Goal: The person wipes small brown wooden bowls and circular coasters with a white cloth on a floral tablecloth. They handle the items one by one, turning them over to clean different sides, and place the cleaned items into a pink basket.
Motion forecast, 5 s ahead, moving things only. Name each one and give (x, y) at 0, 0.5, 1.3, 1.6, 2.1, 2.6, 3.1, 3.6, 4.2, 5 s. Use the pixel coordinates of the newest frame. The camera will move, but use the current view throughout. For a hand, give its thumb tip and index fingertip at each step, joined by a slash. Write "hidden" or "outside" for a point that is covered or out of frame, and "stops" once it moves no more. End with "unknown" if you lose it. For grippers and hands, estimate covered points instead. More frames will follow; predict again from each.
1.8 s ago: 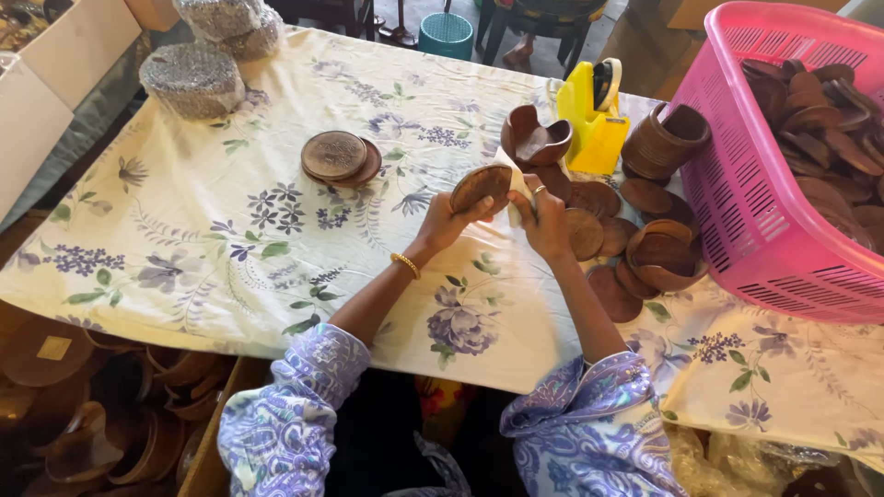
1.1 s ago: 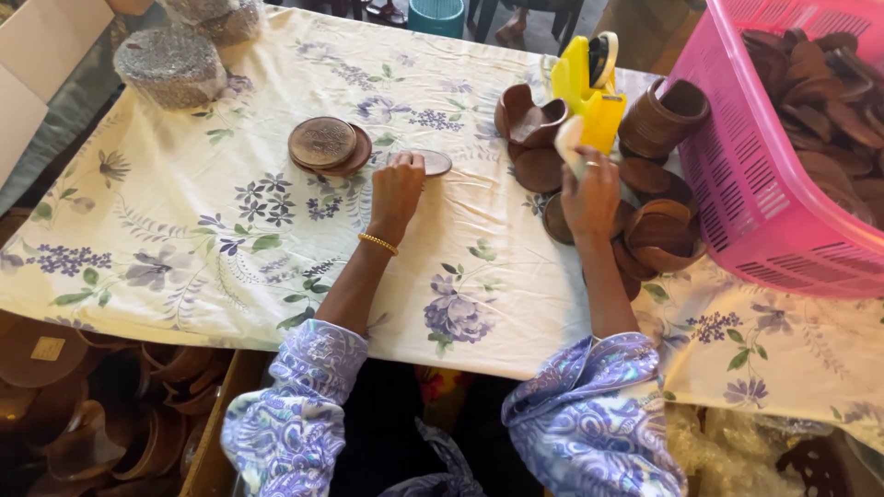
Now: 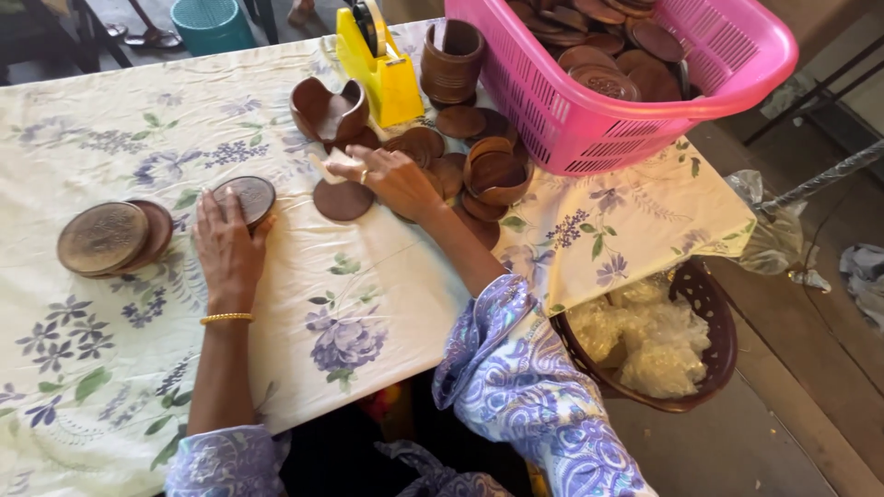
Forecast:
white cloth: (341, 166) (345, 167) (409, 149) stops
notched wooden bowl: (329, 110) (329, 110) (329, 110) (334, 122) (289, 164) (251, 228) (269, 230) (254, 223) (253, 219) (243, 230)
rimmed wooden coaster: (246, 200) (237, 202) (225, 199) stops
mottled wooden coaster: (102, 237) (102, 237) (102, 237) (102, 237) (102, 237) (94, 223) (237, 212) (246, 229) (254, 221) (227, 210)
left hand: (274, 220)/(227, 190) (278, 222)/(244, 186) (273, 226)/(251, 172) (294, 216)/(266, 186) (238, 195)/(220, 202) (153, 219)/(52, 219) (290, 248)/(230, 170) (290, 254)/(230, 172) (272, 210)/(228, 216) (217, 196)/(174, 179)
right hand: (356, 183)/(337, 166) (377, 171)/(358, 164) (345, 145)/(329, 105) (355, 144)/(346, 131) (327, 181)/(305, 175) (292, 220)/(281, 217) (296, 191)/(276, 165) (309, 175)/(291, 148) (285, 202)/(316, 202) (293, 186)/(316, 196)

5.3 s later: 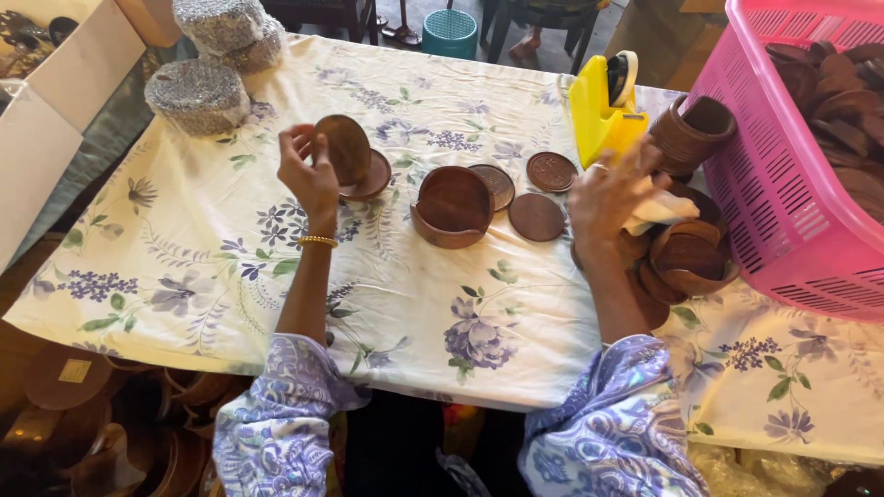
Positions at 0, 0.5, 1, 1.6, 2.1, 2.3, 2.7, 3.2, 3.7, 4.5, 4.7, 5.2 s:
white cloth: (658, 207) (651, 193) (443, 220) (464, 207) (448, 215) (456, 207) (448, 196) (446, 194) (485, 199) (451, 199) (471, 200) (482, 201)
notched wooden bowl: (452, 207) (452, 207) (458, 201) (469, 182) (469, 185) (466, 183) (472, 183) (467, 182) (459, 185) (472, 186) (470, 206) (468, 208)
left hand: (321, 134)/(310, 127) (422, 184)/(406, 147) (449, 259)/(444, 154) (469, 232)/(440, 149) (452, 215)/(447, 151) (468, 229)/(439, 150) (460, 218)/(442, 152) (458, 213)/(432, 151) (475, 230)/(426, 141) (468, 239)/(470, 228) (479, 245)/(475, 239) (467, 249)/(470, 239)
right hand: (573, 175)/(601, 152) (624, 164)/(631, 147) (461, 213)/(464, 212) (476, 235)/(495, 215) (455, 215)/(456, 209) (484, 219)/(469, 210) (448, 217)/(451, 199) (428, 242)/(450, 206) (476, 219)/(480, 204) (459, 233)/(449, 205) (478, 207)/(473, 182) (459, 230)/(465, 213)

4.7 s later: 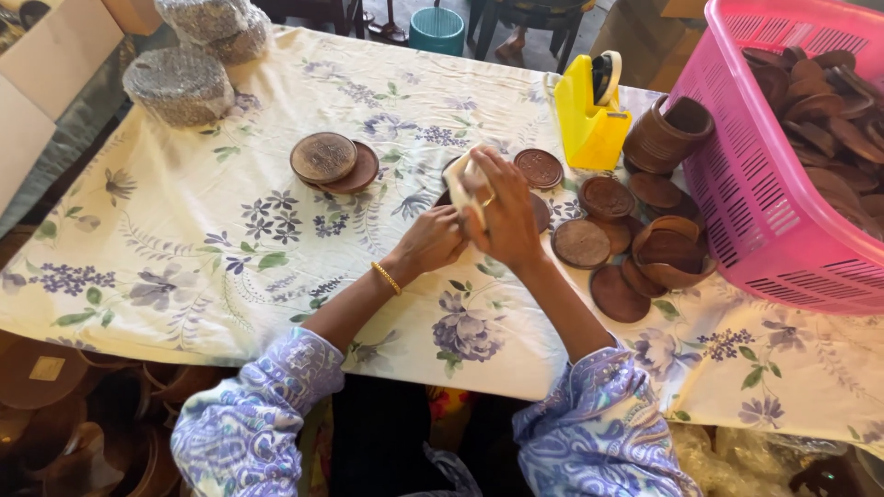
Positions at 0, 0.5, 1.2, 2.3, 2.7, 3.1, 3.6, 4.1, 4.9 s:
white cloth: (466, 188) (470, 192) (486, 186) (503, 182) (495, 201) (502, 201) (481, 214) (473, 180) (463, 179)
notched wooden bowl: (460, 200) (458, 203) (471, 223) (477, 211) (461, 204) (468, 210) (459, 217) (448, 205) (452, 215)
left hand: (468, 239)/(465, 233) (457, 244)/(460, 234) (456, 254)/(477, 230) (485, 240)/(471, 243) (466, 213)/(467, 200) (468, 209)/(461, 172) (473, 238)/(459, 194) (466, 221)/(448, 185) (467, 223)/(455, 189)
right hand: (469, 200)/(464, 175) (450, 223)/(456, 205) (515, 183)/(496, 186) (526, 179)/(503, 183) (511, 190)/(487, 188) (512, 177)/(505, 212) (483, 196)/(488, 201) (488, 195)/(490, 169) (461, 209)/(470, 176)

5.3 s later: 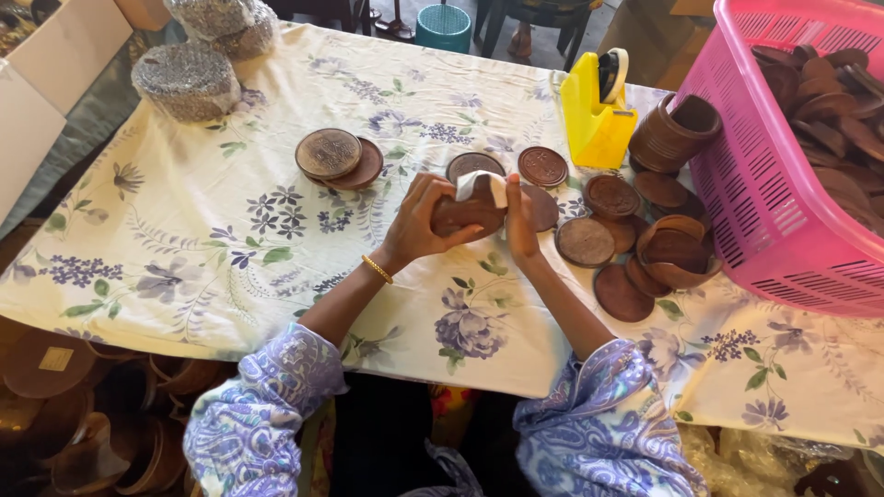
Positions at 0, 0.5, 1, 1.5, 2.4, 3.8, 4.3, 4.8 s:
white cloth: (483, 186) (456, 199) (497, 183) (465, 193) (451, 210) (498, 175) (478, 173) (479, 198)
notched wooden bowl: (466, 211) (455, 216) (470, 204) (449, 207) (449, 215) (465, 205) (448, 193) (455, 214)
left hand: (479, 229)/(455, 198) (458, 232)/(462, 217) (471, 231)/(455, 195) (463, 226)/(456, 192) (464, 233)/(462, 203) (481, 247)/(473, 232) (477, 247)/(469, 204) (473, 272)/(481, 230)
right hand: (515, 178)/(494, 189) (459, 209)/(460, 188) (525, 183)/(503, 187) (478, 187)/(475, 167) (452, 205)/(465, 193) (520, 182)/(512, 172) (486, 196)/(485, 171) (468, 212)/(472, 172)

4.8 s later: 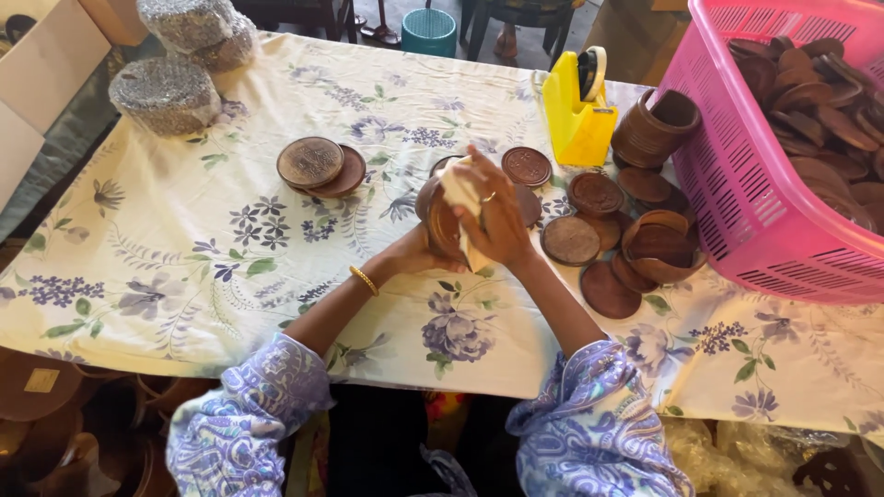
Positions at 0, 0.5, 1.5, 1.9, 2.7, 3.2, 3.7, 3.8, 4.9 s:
white cloth: (463, 197) (475, 192) (500, 186) (459, 194) (506, 171) (511, 187) (469, 185) (492, 172) (506, 199)
notched wooden bowl: (442, 214) (475, 216) (486, 209) (468, 215) (489, 206) (483, 201) (467, 212) (473, 200) (476, 206)
left hand: (462, 272)/(468, 230) (473, 250)/(483, 237) (492, 250)/(487, 244) (471, 247)/(478, 236) (475, 252)/(468, 249) (490, 244)/(488, 235) (489, 246)/(473, 185) (489, 239)/(475, 187) (492, 241)/(484, 199)
right hand: (453, 212)/(455, 172) (457, 210)/(450, 184) (510, 169)/(498, 160) (446, 211)/(445, 174) (525, 162)/(514, 164) (534, 155)/(523, 164) (484, 182)/(491, 176) (503, 171)/(498, 170) (512, 173)/(514, 195)

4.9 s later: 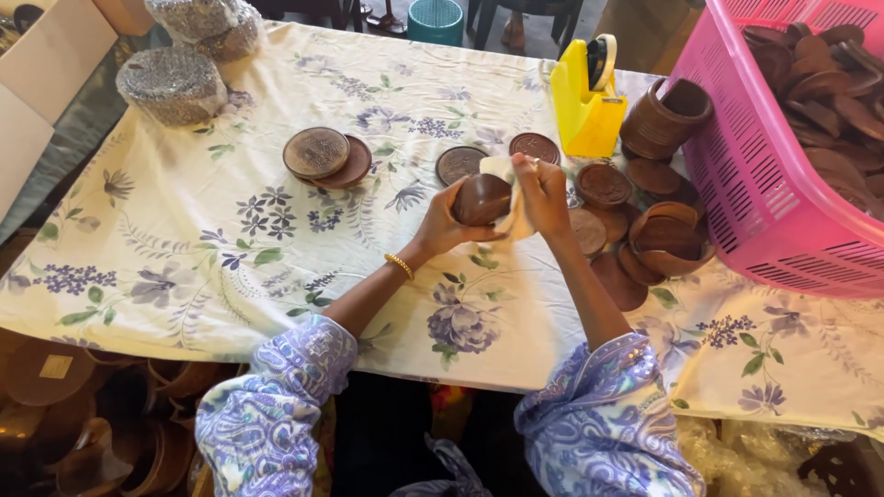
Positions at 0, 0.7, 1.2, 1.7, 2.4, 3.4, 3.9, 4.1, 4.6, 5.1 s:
white cloth: (512, 193) (488, 203) (521, 200) (481, 204) (493, 165) (512, 179) (467, 164) (478, 180) (515, 189) (508, 196)
notched wooden bowl: (482, 200) (474, 214) (493, 195) (507, 192) (471, 195) (487, 193) (474, 198) (464, 188) (482, 191) (476, 188)
left hand: (498, 235)/(490, 193) (490, 238)/(483, 184) (496, 233)/(486, 207) (487, 249)/(476, 238) (490, 250)/(490, 218) (504, 250)/(495, 233) (454, 186)/(482, 183) (476, 193)/(479, 180) (492, 225)/(494, 195) (506, 242)/(440, 165)
right hand: (519, 166)/(521, 189) (487, 186)/(497, 170) (542, 169)/(510, 167) (429, 242)/(421, 217) (504, 188)/(509, 150) (534, 170)/(522, 159) (453, 205)/(445, 167) (484, 179)/(491, 143) (537, 155)/(525, 166) (540, 163)/(528, 161)

